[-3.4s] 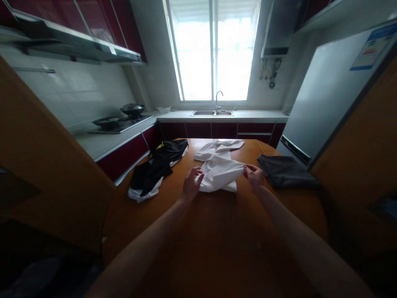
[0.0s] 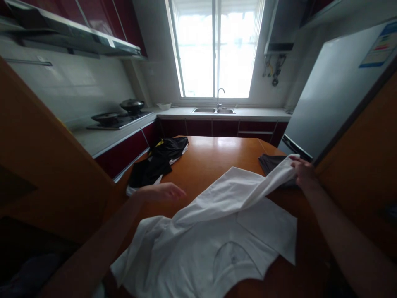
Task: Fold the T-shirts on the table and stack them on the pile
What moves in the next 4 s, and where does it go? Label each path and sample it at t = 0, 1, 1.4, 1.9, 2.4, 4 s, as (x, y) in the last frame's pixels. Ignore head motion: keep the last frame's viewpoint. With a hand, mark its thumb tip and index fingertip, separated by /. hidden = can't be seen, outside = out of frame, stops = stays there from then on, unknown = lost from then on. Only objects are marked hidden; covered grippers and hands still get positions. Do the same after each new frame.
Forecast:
white T-shirt: (208, 228) (224, 185) (223, 175) (219, 177) (229, 190) (225, 205)

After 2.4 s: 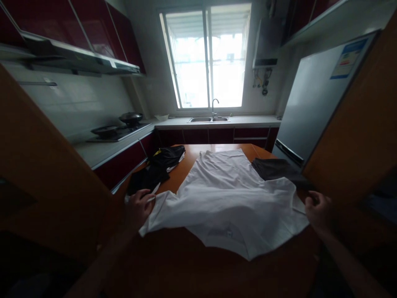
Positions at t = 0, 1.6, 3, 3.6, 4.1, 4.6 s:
white T-shirt: (222, 192) (220, 207) (218, 206) (216, 194) stops
right hand: (304, 197)/(303, 195) (251, 199)/(247, 197) (241, 170)/(242, 166) (234, 158)/(241, 154) (228, 159)/(229, 154) (253, 233)/(246, 217)

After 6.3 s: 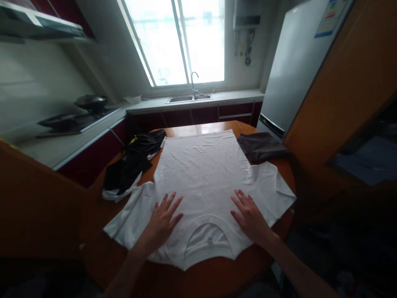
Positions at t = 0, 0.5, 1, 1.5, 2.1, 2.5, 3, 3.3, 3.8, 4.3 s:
left hand: (180, 211)/(182, 197) (190, 182)/(189, 173) (188, 183)/(189, 176) (188, 181)/(190, 175) (192, 188)/(196, 181) (187, 213)/(194, 204) (173, 221)/(177, 213) (176, 217)/(179, 211) (180, 210)/(184, 205) (224, 200)/(223, 193)
right hand: (234, 209)/(230, 195) (238, 197)/(240, 184) (238, 196)/(240, 184) (238, 196)/(241, 184) (245, 197)/(244, 188) (257, 204)/(253, 196) (274, 194)/(270, 188) (279, 192)/(284, 184) (287, 186)/(284, 185) (243, 197)/(239, 198)

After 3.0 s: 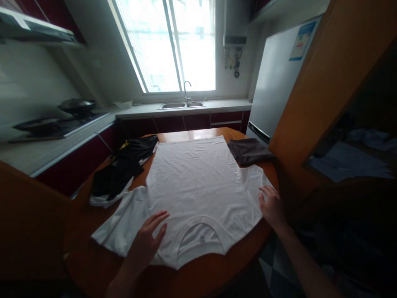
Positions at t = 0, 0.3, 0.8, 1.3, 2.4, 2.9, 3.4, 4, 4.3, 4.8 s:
left hand: (166, 223)/(170, 216) (169, 219)/(173, 213) (173, 212)/(177, 207) (215, 199)/(215, 194) (223, 194)/(223, 181) (217, 192)/(222, 180) (223, 176)/(222, 173) (216, 190)/(220, 183) (216, 200)/(219, 200) (214, 200)/(218, 197)
right hand: (260, 193)/(257, 188) (265, 191)/(269, 185) (271, 186)/(269, 185) (232, 197)/(229, 198) (252, 209)/(260, 196) (257, 211)/(261, 196) (260, 215)/(252, 200) (260, 212)/(256, 198) (258, 209)/(255, 197) (261, 193)/(258, 183)

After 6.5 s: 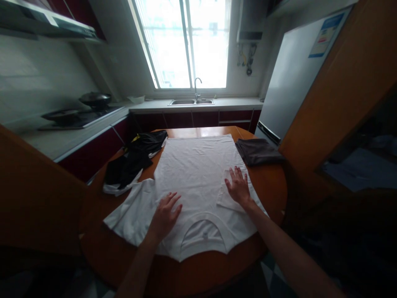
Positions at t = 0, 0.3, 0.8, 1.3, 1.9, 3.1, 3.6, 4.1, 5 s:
white T-shirt: (198, 180) (198, 180) (198, 180) (198, 180) (198, 180) (203, 187) (202, 187) (203, 187) (196, 187)
left hand: (180, 204)/(182, 196) (180, 207)/(181, 197) (181, 209)/(183, 199) (181, 209)/(182, 199) (181, 207)/(182, 198) (126, 219)/(120, 216) (86, 219)/(90, 217) (95, 223)/(92, 215) (142, 205)/(149, 198)
right hand: (226, 180)/(230, 170) (233, 178)/(236, 169) (234, 180)/(236, 172) (236, 179)/(243, 170) (231, 189)/(237, 178) (239, 201)/(243, 188) (239, 200)/(243, 189) unknown

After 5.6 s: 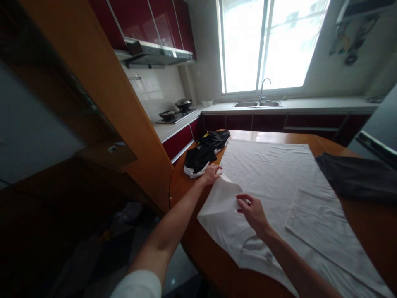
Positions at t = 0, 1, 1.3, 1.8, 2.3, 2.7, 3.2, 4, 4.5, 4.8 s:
left hand: (220, 173)/(221, 171) (218, 192)/(222, 191) (226, 180)/(233, 173) (224, 181)/(224, 173) (216, 170)/(218, 171) (221, 185)/(221, 175) (237, 186)/(236, 176) (230, 184)/(226, 175) stops
right hand: (236, 202)/(234, 199) (250, 208)/(247, 200) (265, 214)/(259, 208) (297, 227)/(288, 221) (295, 230)/(285, 224) (240, 238)/(237, 215) (283, 219)/(277, 204) (307, 210)/(313, 200) (313, 204)/(323, 197) (313, 203)/(323, 197)

